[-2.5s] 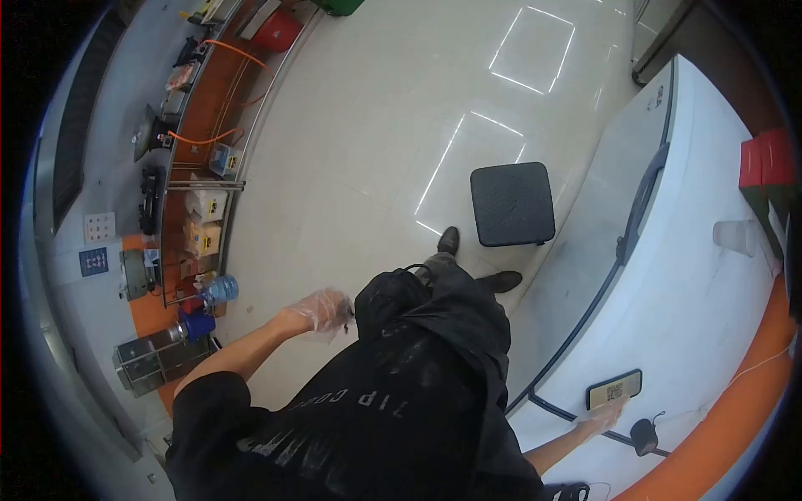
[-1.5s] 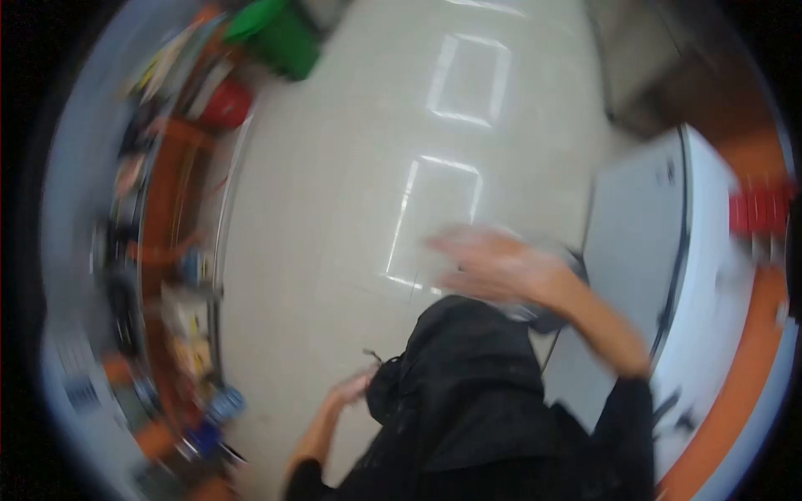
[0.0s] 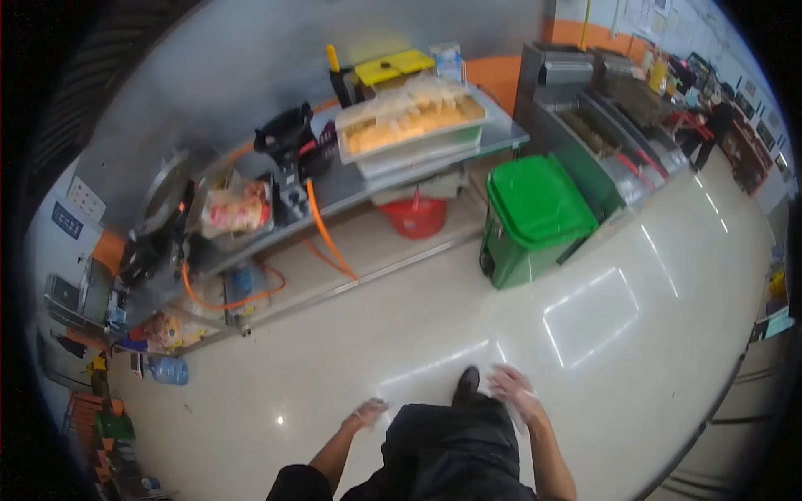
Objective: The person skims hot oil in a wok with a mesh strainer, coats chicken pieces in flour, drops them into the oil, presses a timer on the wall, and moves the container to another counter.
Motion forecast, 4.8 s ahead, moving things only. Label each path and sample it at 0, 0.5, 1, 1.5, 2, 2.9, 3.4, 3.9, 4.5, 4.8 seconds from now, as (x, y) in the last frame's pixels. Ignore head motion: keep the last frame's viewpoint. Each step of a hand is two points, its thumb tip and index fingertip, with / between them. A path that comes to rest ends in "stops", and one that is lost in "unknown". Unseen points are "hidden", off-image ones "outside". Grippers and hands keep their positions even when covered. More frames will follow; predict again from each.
wire fryer basket with red handle: (589, 140) (589, 140) (589, 140) (576, 128) (580, 122) (575, 128) stops
left hand: (390, 406)/(384, 403) (522, 255)/(505, 243) (462, 208)/(439, 197) (522, 265)/(502, 269) (545, 255)/(534, 260) (558, 255)/(550, 259) (553, 272)/(550, 275) (563, 252)/(562, 254) (559, 264)/(555, 261) (541, 286)/(530, 297)
right hand: (499, 376)/(496, 369) (531, 235)/(512, 238) (586, 151)/(589, 151) (620, 149)/(627, 158) (631, 149)/(636, 157) (641, 137)/(644, 138) (642, 151)/(646, 157) (645, 153)/(647, 156) (635, 165)/(639, 164) (636, 150)/(638, 153)

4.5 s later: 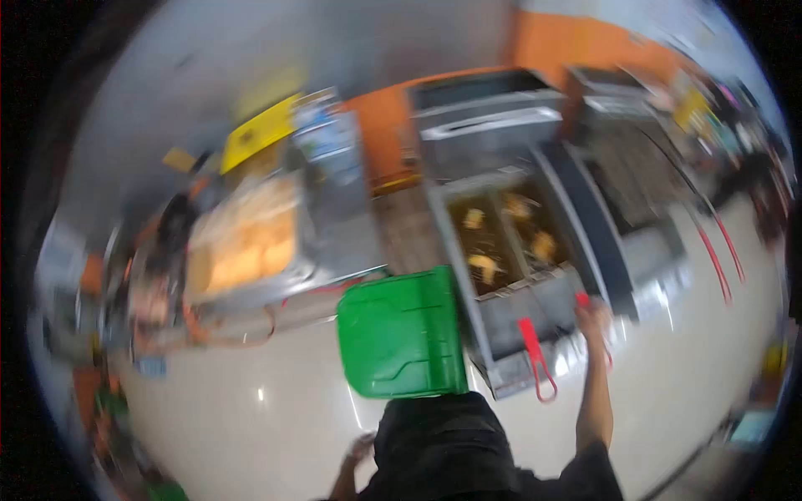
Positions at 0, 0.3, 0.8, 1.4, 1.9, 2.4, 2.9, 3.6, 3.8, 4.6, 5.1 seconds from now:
left hand: (358, 445)/(371, 431) (363, 437)/(360, 436) (283, 405)/(279, 395) (172, 334)/(179, 320) (187, 249)/(192, 245) (199, 261)/(205, 259) (206, 280)/(206, 280) (141, 317)/(146, 311) (123, 348)/(127, 345) (136, 334)/(136, 337) (132, 333)/(134, 336)
right hand: (577, 311)/(586, 307) (578, 301)/(584, 302) (357, 331)/(355, 320) (227, 265)/(232, 252) (213, 214)/(219, 212) (226, 271)/(228, 264) (201, 257)/(216, 239) (226, 255)/(227, 244) (249, 260)/(245, 243) (125, 311)/(125, 316) (121, 312)/(124, 312)

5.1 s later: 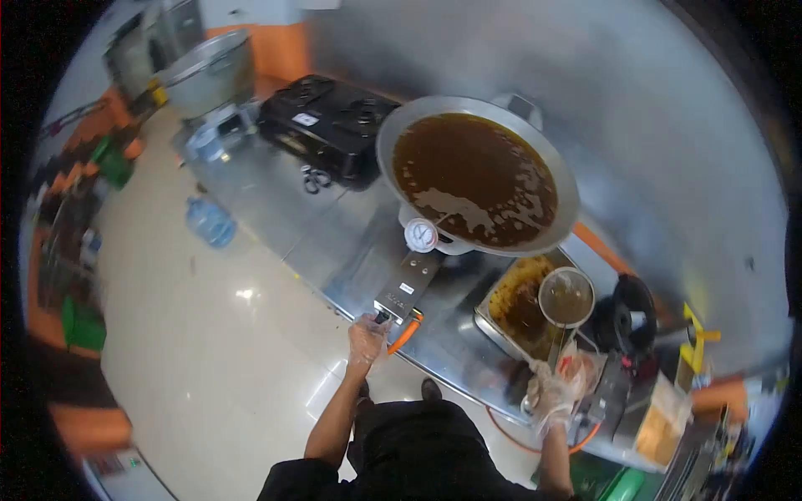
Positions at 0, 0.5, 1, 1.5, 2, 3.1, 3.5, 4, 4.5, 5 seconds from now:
round mesh strainer with metal handle: (566, 298) (577, 224) (549, 233) (503, 205) (496, 170) (493, 106) (528, 121) (560, 200) (558, 226) (512, 192)
left hand: (391, 324)/(381, 324) (355, 343)/(356, 346) (287, 420)/(292, 421) (317, 423)/(322, 424) (315, 415)/(319, 415) (314, 389)/(321, 392) (366, 327)/(365, 332) (384, 324)/(381, 331) (387, 328)/(384, 328) (385, 319)/(382, 327)
right hand: (538, 368)/(536, 369) (600, 318)/(612, 304) (595, 175)/(607, 163) (528, 169)/(533, 170) (530, 169)/(531, 166) (530, 141)/(538, 149) (572, 158)/(583, 171) (629, 208)/(639, 206) (589, 145)/(596, 139) (544, 165)/(546, 166)

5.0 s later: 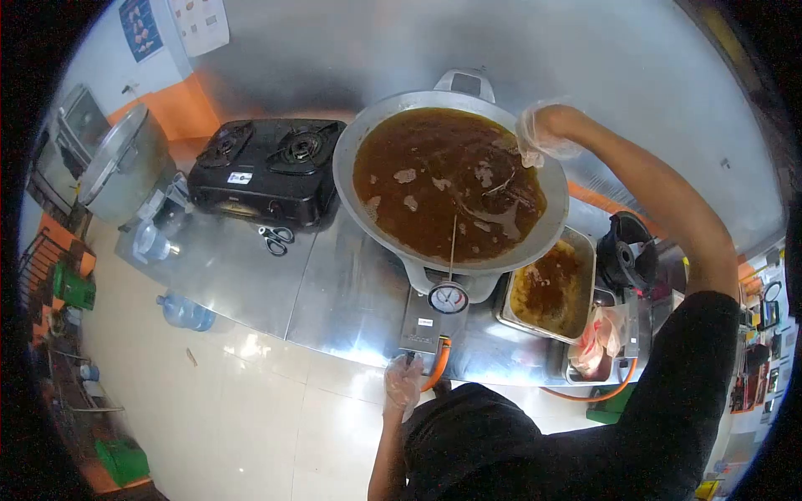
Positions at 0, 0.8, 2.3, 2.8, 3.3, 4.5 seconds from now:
round mesh strainer with metal handle: (489, 179) (425, 122) (543, 195) (520, 197) (542, 195) (613, 235)
left hand: (419, 362)/(418, 370) (420, 363)/(418, 367) (429, 368)/(425, 373) (423, 374)/(421, 376) (424, 376)/(423, 375) (395, 391)/(396, 390)
right hand: (530, 155)/(530, 154) (498, 163)/(490, 161) (604, 266)/(601, 261) (589, 265)/(588, 256) (611, 260)/(612, 253) (624, 329)/(615, 324)

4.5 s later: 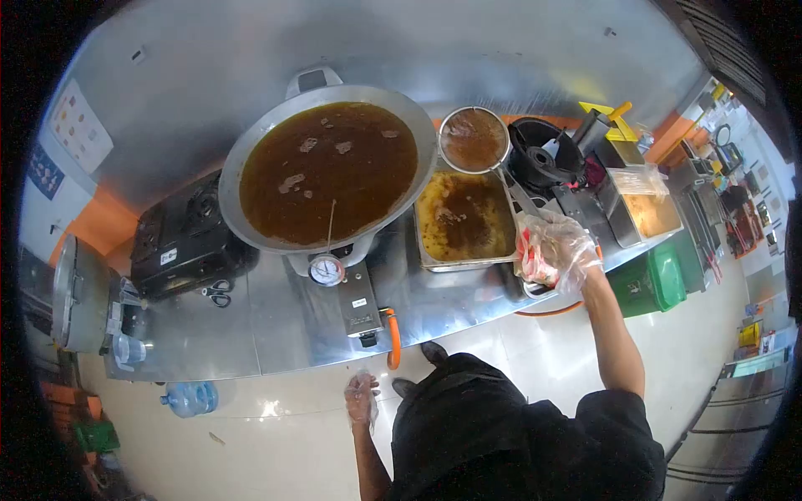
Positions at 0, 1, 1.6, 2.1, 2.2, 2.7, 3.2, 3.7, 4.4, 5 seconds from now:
round mesh strainer with metal handle: (474, 139) (477, 217) (480, 212) (474, 211) (479, 215) (484, 196) (481, 218) (486, 235) stops
left hand: (367, 377)/(369, 376) (367, 408)/(368, 409) (370, 433)/(376, 433) (371, 426)/(376, 426) stops
right hand: (535, 222)/(525, 221) (514, 292)/(519, 279) (507, 282)/(516, 271) (507, 283)/(515, 273) (511, 283)/(520, 274) (525, 277)/(511, 279) (517, 307)/(518, 287) (535, 306)/(538, 290) stops

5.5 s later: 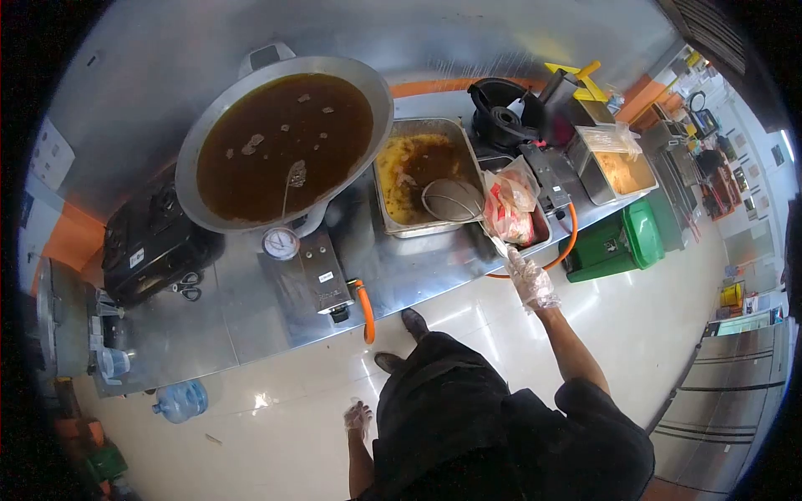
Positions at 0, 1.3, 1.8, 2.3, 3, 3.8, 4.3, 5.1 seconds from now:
round mesh strainer with metal handle: (452, 200) (347, 145) (281, 191) (253, 170) (232, 126) (226, 96) (257, 62) (304, 106)
left hand: (357, 402)/(362, 401) (375, 402)/(379, 403) (388, 401)/(392, 401) (375, 394)/(379, 393) (376, 397)/(378, 398) (381, 399)/(383, 398) (372, 396)/(375, 396) (366, 391)/(368, 392)
right hand: (510, 269)/(515, 254) outside (299, 88)/(305, 90) (283, 124)/(305, 104) (283, 115)/(293, 117) (285, 90)/(291, 89) (319, 64)/(327, 58) (394, 107)/(420, 111)

